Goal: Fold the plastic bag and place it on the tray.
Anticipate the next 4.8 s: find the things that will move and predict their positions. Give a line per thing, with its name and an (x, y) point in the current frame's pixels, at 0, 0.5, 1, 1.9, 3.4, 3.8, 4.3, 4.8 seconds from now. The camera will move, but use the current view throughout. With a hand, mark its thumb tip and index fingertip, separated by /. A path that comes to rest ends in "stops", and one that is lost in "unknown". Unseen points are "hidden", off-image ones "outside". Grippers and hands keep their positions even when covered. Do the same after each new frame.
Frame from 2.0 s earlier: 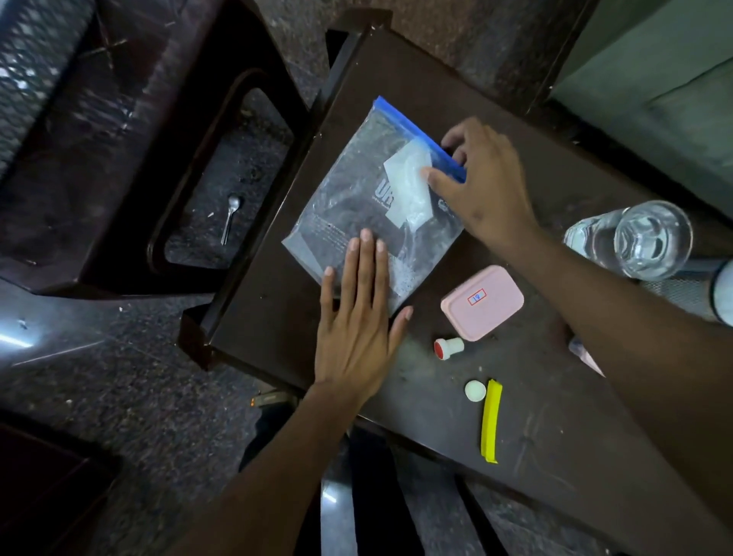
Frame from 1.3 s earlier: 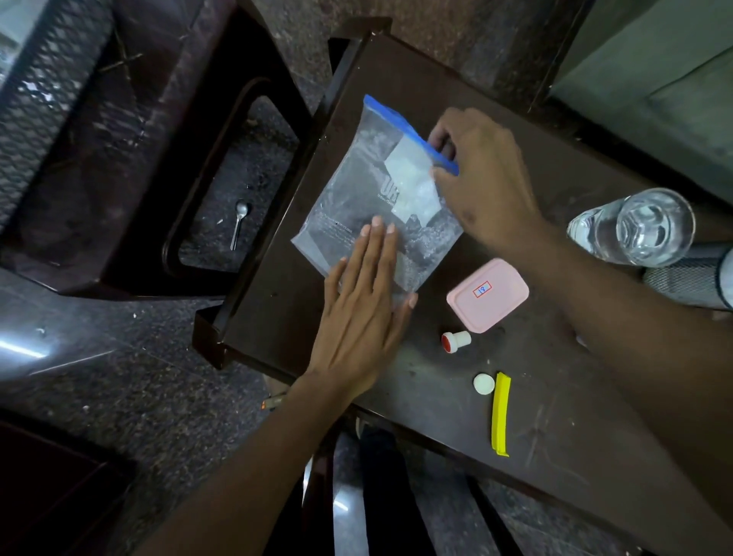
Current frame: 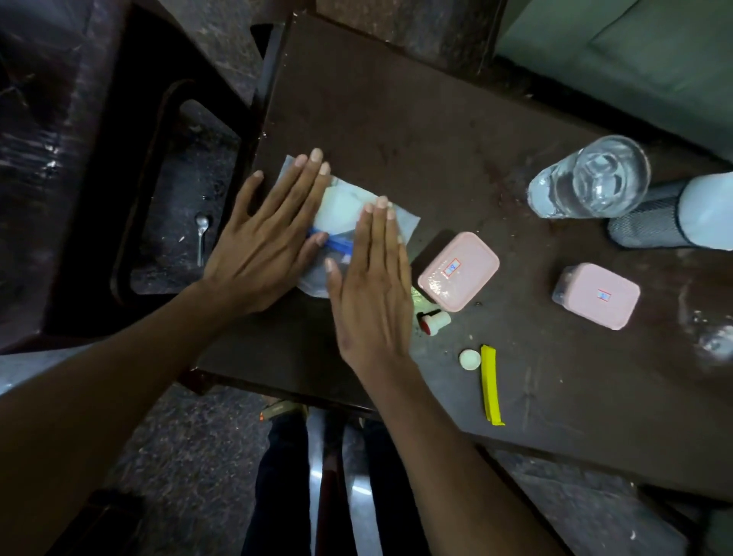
clear zip bag with blue seal: (344, 232) (333, 239) (341, 256) (329, 283) (171, 155) outside outside outside
left hand: (321, 226)/(317, 163) (306, 217)/(326, 140) (293, 219)/(306, 212) (319, 232)/(305, 176) outside outside outside outside
right hand: (335, 256)/(377, 210) (357, 234)/(366, 175) (368, 238)/(362, 215) (331, 294)/(335, 247) (141, 113)/(92, 51) outside outside outside

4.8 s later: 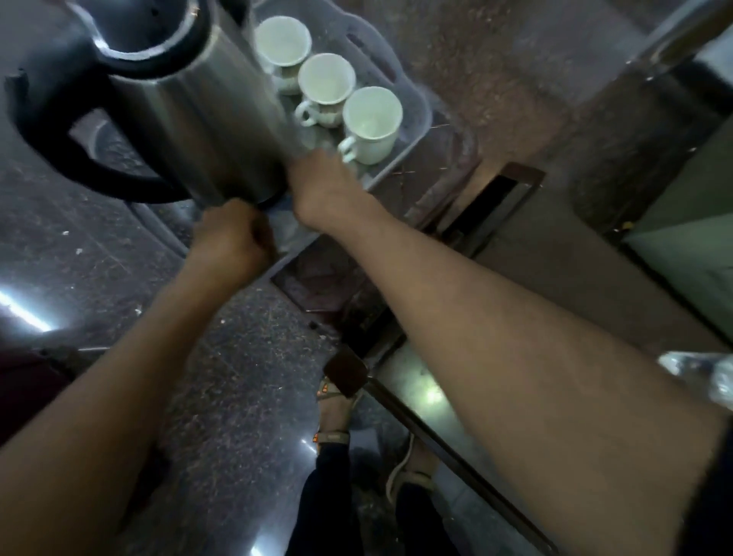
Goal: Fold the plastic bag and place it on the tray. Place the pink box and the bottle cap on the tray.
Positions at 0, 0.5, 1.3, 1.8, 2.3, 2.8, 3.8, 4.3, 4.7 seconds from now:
clear zip bag with blue seal: (289, 229) (258, 233) stops
pink box: (592, 397) (592, 397) (596, 396) (576, 248) (315, 166) (320, 180) (314, 182) stops
left hand: (261, 233)/(256, 245) (508, 292)/(499, 280) (597, 424)/(586, 383) (560, 291)/(556, 238) (322, 202)/(291, 166) (311, 208)/(310, 149) (404, 221)/(420, 186) (706, 455)/(700, 420) (674, 481)/(671, 454)
right hand: (299, 186)/(295, 172) (540, 315)/(530, 289) (617, 419)/(621, 391) (584, 275)/(596, 238) (337, 184)/(336, 134) (348, 182)/(326, 158) (532, 295)/(512, 254) outside (729, 523)/outside

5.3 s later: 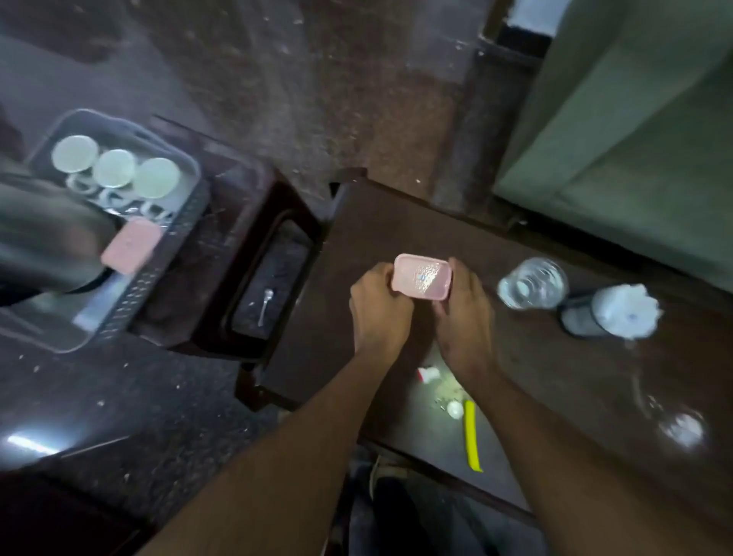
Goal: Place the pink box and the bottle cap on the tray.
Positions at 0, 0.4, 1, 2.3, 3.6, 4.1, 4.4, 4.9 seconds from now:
pink box: (421, 276) (163, 201) (69, 292) (97, 301) stops
white and red bottle stopper: (428, 374) (428, 374) (428, 374) (428, 374) (434, 374) (394, 368) (350, 337) (258, 272)
white bottle cap: (455, 409) (455, 409) (455, 409) (455, 409) (455, 409) (458, 418) (455, 407) (346, 267)
left hand: (394, 298)/(403, 282) (146, 238)/(146, 217) (45, 307)/(48, 312) (207, 282)/(194, 275) (430, 386)/(442, 363) (382, 382)/(396, 359) (377, 391)/(393, 366) (262, 281)/(254, 261)
right hand: (441, 303)/(454, 262) (199, 209)/(179, 168) (106, 294)/(78, 272) (293, 307)/(266, 266) (462, 418)/(466, 395) (455, 440)/(456, 410) (457, 419)/(457, 399) (349, 273)/(344, 265)

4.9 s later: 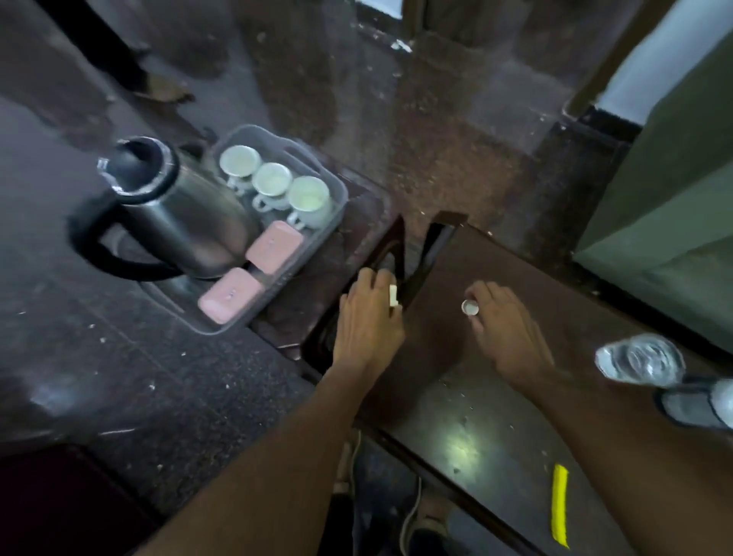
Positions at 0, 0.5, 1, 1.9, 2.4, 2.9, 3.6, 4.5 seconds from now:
white and red bottle stopper: (393, 296) (187, 274) (186, 285) (196, 285) stops
white bottle cap: (470, 307) (292, 207) (261, 220) hidden hidden hidden hidden (251, 228)
yellow sealing clip: (559, 504) (559, 504) (559, 504) (559, 504) (559, 504) (568, 523) (537, 362) (251, 265)
left hand: (398, 305)/(395, 286) (198, 283)/(184, 271) (184, 291)/(180, 282) (432, 295)/(419, 282) (551, 466)/(577, 432) (552, 494)/(583, 488) (503, 358)/(515, 346) (226, 296)/(229, 275)
right hand: (473, 313)/(470, 304) (304, 215)/(294, 200) (269, 224)/(260, 216) (453, 281)/(448, 261) outside/(600, 533) outside/(578, 551) (560, 393)/(555, 375) (260, 253)/(253, 246)

